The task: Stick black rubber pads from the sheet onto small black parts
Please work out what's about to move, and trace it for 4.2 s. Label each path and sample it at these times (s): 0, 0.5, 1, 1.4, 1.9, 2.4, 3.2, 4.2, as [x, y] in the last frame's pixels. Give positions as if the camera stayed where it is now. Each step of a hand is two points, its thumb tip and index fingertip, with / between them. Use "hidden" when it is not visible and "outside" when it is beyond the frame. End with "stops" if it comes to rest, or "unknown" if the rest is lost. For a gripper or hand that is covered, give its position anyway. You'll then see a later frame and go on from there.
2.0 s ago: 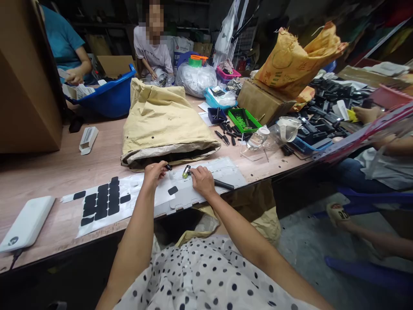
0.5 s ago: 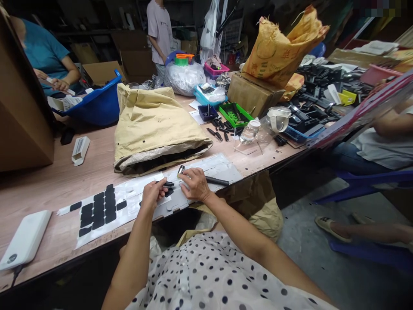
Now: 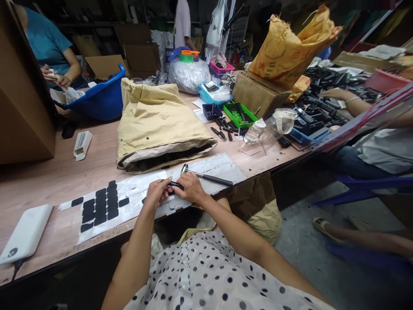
small hammer with black handle: [206, 177] [206, 177] [206, 177] [206, 177] [206, 177] [206, 177] [194, 179] [194, 180]
left hand: [174, 177]/[167, 184] [174, 182]/[169, 187] [174, 191]/[170, 185] [172, 189]/[170, 186] [173, 189]/[171, 185] [169, 184]/[167, 180] stops
right hand: [171, 187]/[175, 185] [171, 189]/[175, 188] [171, 190]/[174, 188] [171, 191]/[174, 190] [172, 191]/[174, 189] [190, 171]/[189, 167] [187, 178]/[181, 166] [188, 180]/[181, 169]

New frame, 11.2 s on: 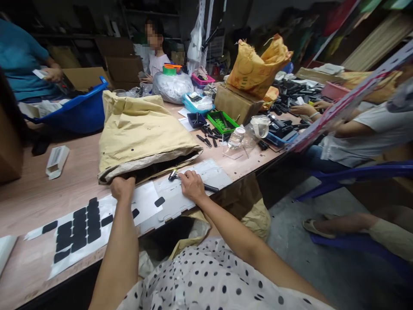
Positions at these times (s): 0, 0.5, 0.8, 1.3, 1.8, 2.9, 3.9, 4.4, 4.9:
small hammer with black handle: [194, 183] [195, 182] [196, 183] [197, 182] [182, 200] [196, 183] stops
right hand: [183, 181]/[178, 176] [184, 181]/[179, 175] [185, 180]/[183, 176] [186, 179]/[185, 178] [171, 196]/[165, 191] [186, 180]/[181, 177] [184, 181]/[181, 178] stops

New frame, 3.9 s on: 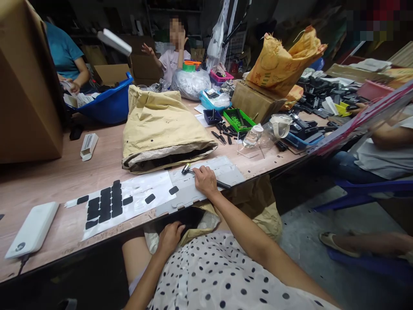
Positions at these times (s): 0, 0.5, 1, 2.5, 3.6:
small hammer with black handle: [206, 178] [206, 180] [205, 179] [206, 178] [196, 188]
left hand: [181, 226]/[183, 227] [153, 166]/[153, 166] unknown
right hand: [196, 175]/[192, 171] [195, 176]/[192, 172] [194, 176]/[191, 172] [195, 175]/[192, 171] [185, 182]/[180, 179]

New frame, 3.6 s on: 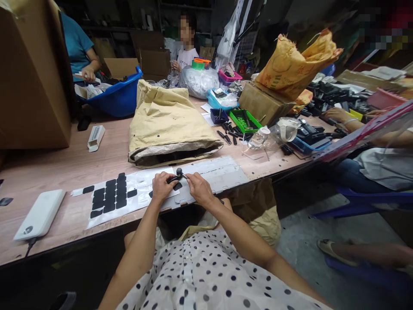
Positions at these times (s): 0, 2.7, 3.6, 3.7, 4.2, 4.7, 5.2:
small hammer with black handle: [199, 186] [208, 181] [203, 178] [201, 183] [196, 188] [202, 183] [209, 178]
left hand: [175, 180]/[176, 178] [156, 158]/[153, 158] [174, 181]/[175, 179] [175, 181]/[175, 179] [175, 182]/[174, 181] [175, 181]/[175, 180] [171, 178]/[172, 184]
right hand: [188, 179]/[183, 176] [196, 176]/[194, 173] [197, 174]/[191, 170] [192, 177]/[186, 172] [185, 182]/[177, 176] [193, 176]/[186, 168] [198, 173]/[194, 169]

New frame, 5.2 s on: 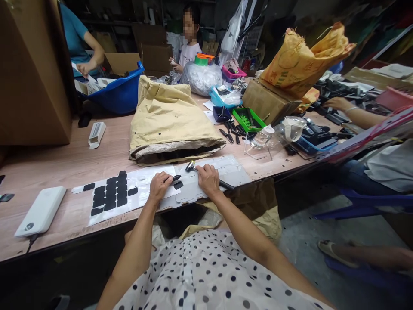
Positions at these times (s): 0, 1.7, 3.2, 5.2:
left hand: [172, 177]/[173, 183] [155, 160]/[153, 157] [175, 179]/[175, 177] unknown

